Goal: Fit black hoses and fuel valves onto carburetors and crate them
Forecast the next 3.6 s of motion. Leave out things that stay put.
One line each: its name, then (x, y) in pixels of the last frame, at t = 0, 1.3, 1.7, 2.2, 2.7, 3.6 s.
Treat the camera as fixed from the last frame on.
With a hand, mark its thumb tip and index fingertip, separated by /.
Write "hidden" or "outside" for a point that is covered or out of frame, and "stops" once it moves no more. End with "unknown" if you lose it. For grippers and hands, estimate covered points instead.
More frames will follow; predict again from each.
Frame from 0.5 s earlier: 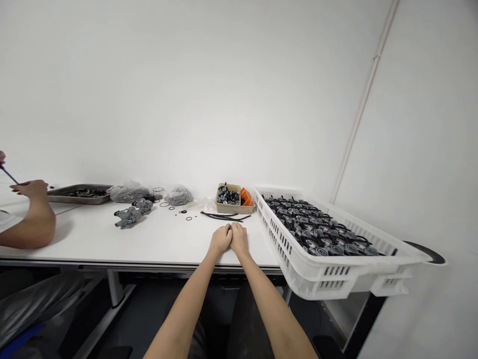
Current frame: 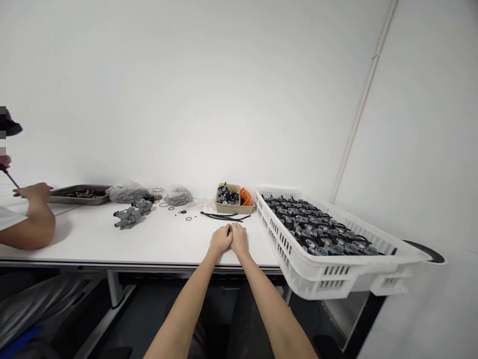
left hand: (232, 231)/(233, 232) (232, 230)/(233, 232) (232, 231)/(233, 233) (231, 230)/(232, 232) (214, 220)/(218, 219) (120, 228)/(112, 228)

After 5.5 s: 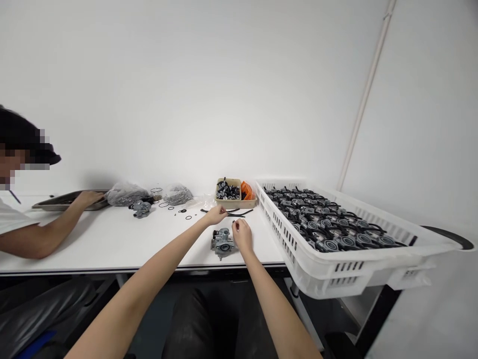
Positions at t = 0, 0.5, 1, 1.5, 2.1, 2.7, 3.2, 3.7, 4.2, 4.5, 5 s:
small fuel valve with black lever: hidden hidden (234, 201) (238, 219) (244, 218) (242, 219) (237, 219) stops
left hand: (228, 211)/(226, 211) (236, 205)/(234, 201) (238, 202)/(238, 196) (235, 222)/(241, 217) (208, 225)/(205, 231) (224, 252)/(221, 228) (227, 240)/(223, 228) (231, 238)/(226, 227) stops
right hand: (236, 222)/(234, 228) (237, 222)/(235, 227) (238, 221)/(236, 226) (234, 222)/(236, 215) (241, 219)/(243, 213) (242, 218)/(237, 216) (237, 218)/(234, 215) stops

